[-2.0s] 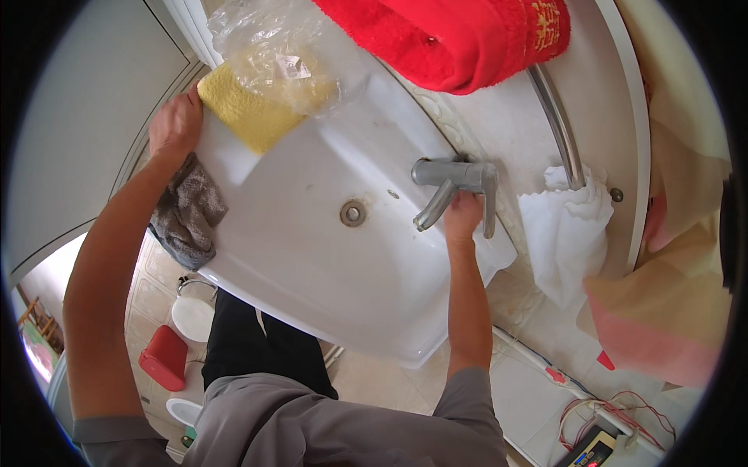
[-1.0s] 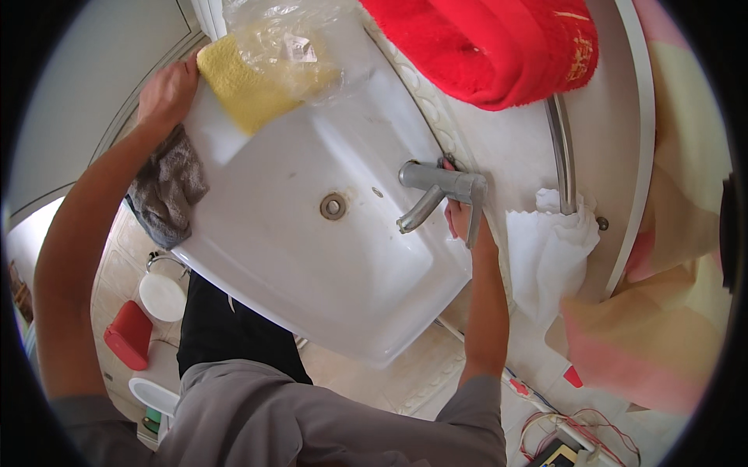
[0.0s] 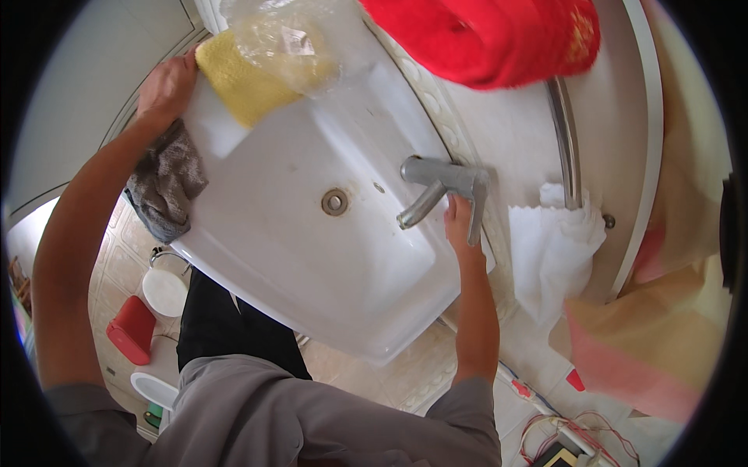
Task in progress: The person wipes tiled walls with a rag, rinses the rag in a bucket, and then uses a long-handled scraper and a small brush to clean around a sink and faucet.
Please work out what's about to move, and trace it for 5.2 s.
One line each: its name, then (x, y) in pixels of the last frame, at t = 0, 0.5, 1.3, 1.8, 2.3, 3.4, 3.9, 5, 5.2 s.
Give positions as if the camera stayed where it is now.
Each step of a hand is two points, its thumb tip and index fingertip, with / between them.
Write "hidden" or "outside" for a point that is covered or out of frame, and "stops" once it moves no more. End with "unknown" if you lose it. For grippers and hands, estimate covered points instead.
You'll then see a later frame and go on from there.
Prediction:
steel wool scrubber: (445, 153) (454, 163) (429, 186) (466, 215) hidden (475, 198) (472, 191) stops
left hand: (195, 48)/(186, 65) (196, 47)/(183, 67) (178, 33)/(166, 43) (175, 31)/(162, 44) (189, 29)/(169, 41) (196, 32)/(181, 40) (189, 31)/(174, 37) (195, 53)/(185, 48) (199, 49)/(188, 48)
right hand: (446, 199)/(444, 177) (440, 197)/(436, 181) (431, 197)/(441, 195) (472, 202)/(478, 208) (473, 208)/(476, 213) (472, 201)/(479, 203) (472, 197)/(476, 199) (470, 192)/(475, 195) (471, 191)/(476, 192)

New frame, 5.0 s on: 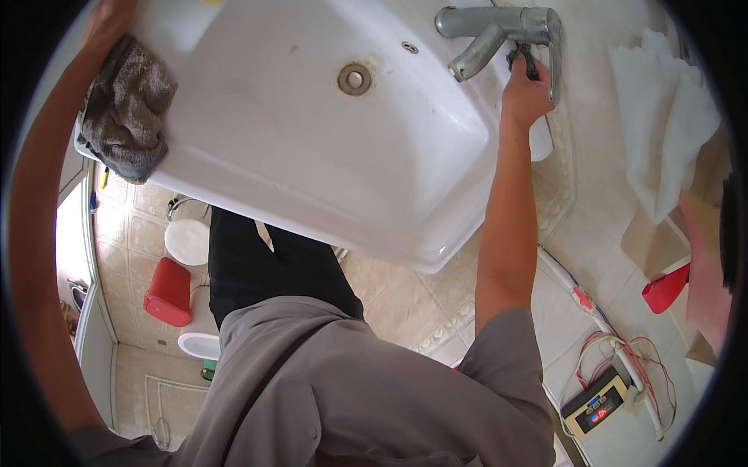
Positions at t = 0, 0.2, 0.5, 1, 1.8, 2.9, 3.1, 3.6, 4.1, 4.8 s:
steel wool scrubber: (524, 58) (525, 58) (523, 57) (528, 83) (539, 113) (512, 81) (505, 73) (486, 5) (484, 10) outside
right hand: (522, 57)/(527, 62) (522, 56)/(528, 59) (520, 55)/(526, 60) (522, 75)/(531, 80) (530, 107)/(538, 109) (504, 57)/(507, 61) (506, 66)/(510, 74) (504, 39)/(502, 31) (486, 45)/(484, 30) (463, 108)/(471, 93)

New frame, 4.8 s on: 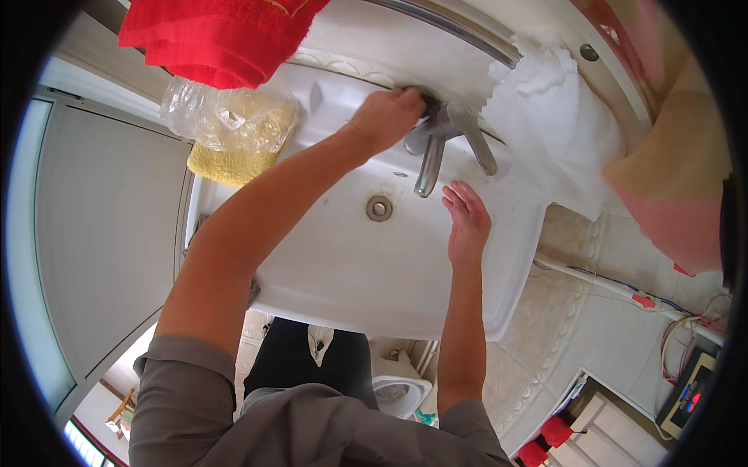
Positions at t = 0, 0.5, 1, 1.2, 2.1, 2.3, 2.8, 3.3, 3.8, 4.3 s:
steel wool scrubber: (425, 102) (347, 132) (329, 186) (352, 204) (481, 180) (424, 204) (461, 148) (434, 164) (444, 171) (408, 152)
left hand: (403, 113)/(411, 108) (335, 143)/(332, 134) (321, 196)/(320, 193) (345, 213)/(343, 209) (318, 260)/(316, 249) (315, 266)/(311, 254) (324, 280)/(322, 268) (316, 280)/(317, 270) stops
right hand: (457, 200)/(460, 183) (419, 223)/(419, 216) (383, 205)/(395, 206) (383, 209)/(384, 213) (487, 166)/(472, 150) (436, 185)/(430, 172) (448, 152)/(457, 141) (432, 166)/(435, 158) (443, 180)/(444, 172) (418, 166)/(417, 154)

